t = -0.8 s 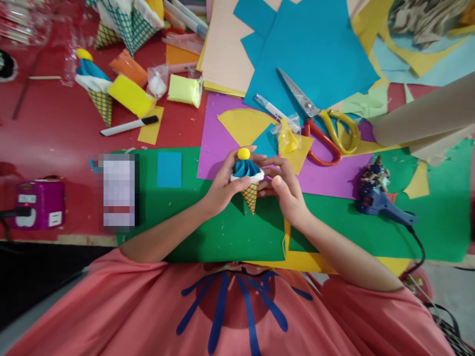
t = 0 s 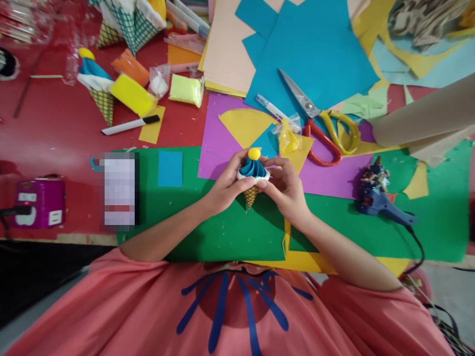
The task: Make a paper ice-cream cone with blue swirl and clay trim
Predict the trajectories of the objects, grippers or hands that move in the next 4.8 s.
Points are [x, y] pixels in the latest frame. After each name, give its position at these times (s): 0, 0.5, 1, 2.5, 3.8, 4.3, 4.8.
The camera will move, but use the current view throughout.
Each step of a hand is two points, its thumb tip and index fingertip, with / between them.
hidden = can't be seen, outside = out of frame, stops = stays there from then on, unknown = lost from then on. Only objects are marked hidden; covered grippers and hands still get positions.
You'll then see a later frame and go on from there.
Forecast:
left hand: [252, 179]/[257, 152] [250, 183]/[260, 154] [246, 188]/[254, 149] [247, 172]/[244, 141] [255, 180]/[250, 141] stops
right hand: [257, 183]/[265, 168] [260, 183]/[269, 171] [254, 192]/[267, 171] [245, 194]/[242, 187] [242, 200]/[248, 200] stops

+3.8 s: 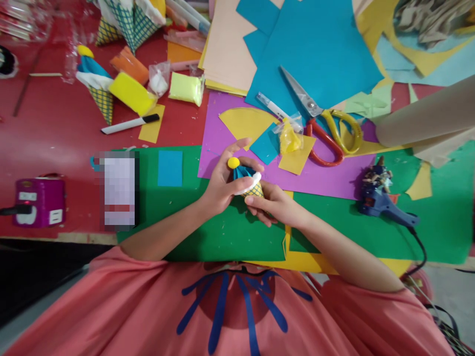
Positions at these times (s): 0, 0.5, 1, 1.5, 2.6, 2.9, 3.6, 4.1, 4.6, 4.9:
paper ice-cream cone with blue swirl, white trim and yellow ball: [247, 181] [247, 181] [249, 180] [250, 179] [250, 180] [251, 185] [253, 189] [252, 193] [250, 184] [250, 183]
left hand: [255, 180]/[250, 140] [251, 182]/[251, 141] [252, 182]/[252, 142] [248, 175]/[251, 139] [251, 179]/[248, 147] [252, 184]/[254, 150] [258, 198]/[263, 162] [261, 204]/[267, 163] [252, 187]/[255, 153] [246, 184]/[249, 146]
right hand: [242, 200]/[248, 200] [242, 200]/[248, 198] [243, 200]/[251, 200] [249, 191]/[247, 191] [242, 197]/[249, 176] [255, 184]/[250, 191] [257, 184]/[248, 193] [256, 187]/[252, 199] [253, 192]/[247, 192] [248, 199]/[243, 181]

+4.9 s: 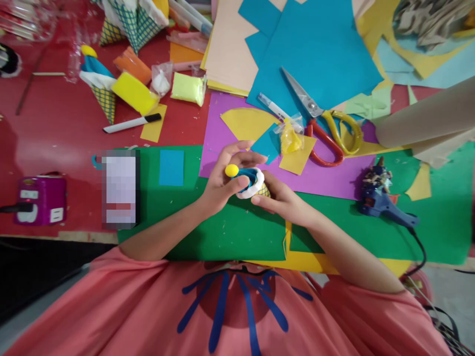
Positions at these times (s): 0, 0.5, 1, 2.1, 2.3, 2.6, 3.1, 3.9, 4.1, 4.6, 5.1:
paper ice-cream cone with blue swirl, white trim and yellow ball: [251, 182] [252, 177] [253, 178] [258, 172] [257, 172] [258, 170] [252, 177] [260, 171] stops
left hand: [247, 183]/[251, 146] [254, 185]/[244, 137] [250, 176]/[259, 157] [252, 186]/[251, 173] [252, 186]/[246, 173] [253, 186]/[251, 171] [257, 185]/[253, 138] [251, 182]/[268, 168] stops
right hand: [249, 198]/[244, 180] [245, 193]/[251, 177] [245, 193]/[253, 178] [249, 192]/[250, 173] [249, 191]/[251, 175] [248, 192]/[250, 177] [243, 198]/[246, 185] [248, 194]/[253, 176] [247, 195]/[254, 177] [247, 194]/[257, 181] [252, 190]/[254, 175]

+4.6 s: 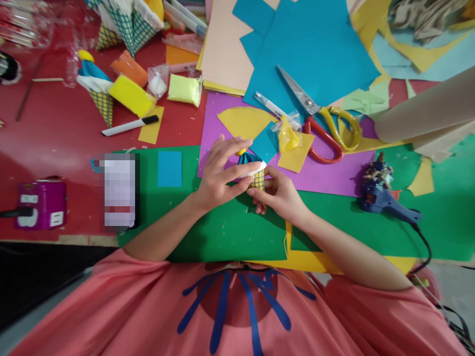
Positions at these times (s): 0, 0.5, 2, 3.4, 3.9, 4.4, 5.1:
left hand: [250, 178]/[262, 165] [247, 177]/[262, 165] [249, 176]/[254, 166] [252, 179]/[258, 166] [251, 181]/[257, 161] [251, 176]/[257, 166] [247, 167]/[237, 125]
right hand: [245, 193]/[255, 180] [250, 189]/[252, 174] [250, 188]/[253, 174] [250, 191]/[252, 169] [251, 189]/[257, 170] [251, 188]/[260, 170] [257, 180]/[269, 168]

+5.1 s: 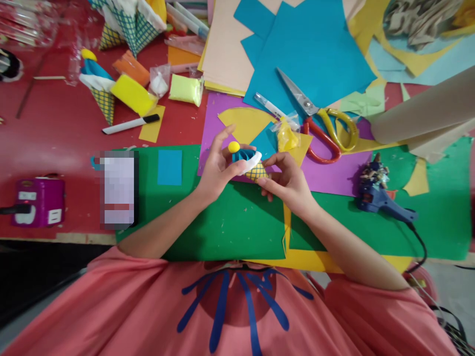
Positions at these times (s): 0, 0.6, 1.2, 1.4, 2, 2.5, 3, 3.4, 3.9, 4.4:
paper ice-cream cone with blue swirl, white trim and yellow ball: [249, 164] [251, 172] [251, 176] [252, 176] [253, 174] [251, 177] [252, 177] [252, 177] [251, 177] [248, 171]
left hand: [247, 165]/[238, 124] [255, 177]/[253, 141] [256, 176]/[255, 149] [254, 178]/[252, 144] [256, 175]/[256, 146] [257, 175]/[258, 156] [258, 175]/[259, 159] [258, 174]/[259, 160] [256, 172]/[257, 158] [246, 158]/[250, 146]
right hand: [257, 178]/[268, 167] [250, 186]/[249, 175] [254, 179]/[254, 189] [252, 183]/[252, 184] [255, 178]/[249, 184] [251, 182]/[250, 186] [249, 182]/[249, 186] [250, 183]/[249, 187] [251, 182]/[247, 184] [251, 185]/[248, 178]

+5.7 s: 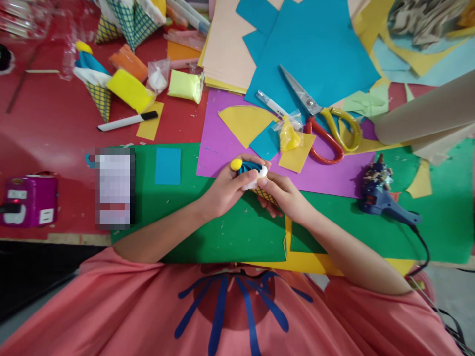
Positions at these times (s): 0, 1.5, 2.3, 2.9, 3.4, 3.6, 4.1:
left hand: [260, 171]/[260, 165] [254, 162]/[257, 158] [261, 173]/[258, 153] [261, 170]/[261, 162] [259, 168]/[260, 161] [257, 165]/[260, 159] [253, 160]/[256, 152]
right hand: [256, 177]/[256, 190] [255, 182]/[251, 187] [257, 176]/[254, 191] [256, 175]/[256, 191] [256, 175]/[256, 191] [256, 175]/[255, 189] [254, 183]/[252, 179]

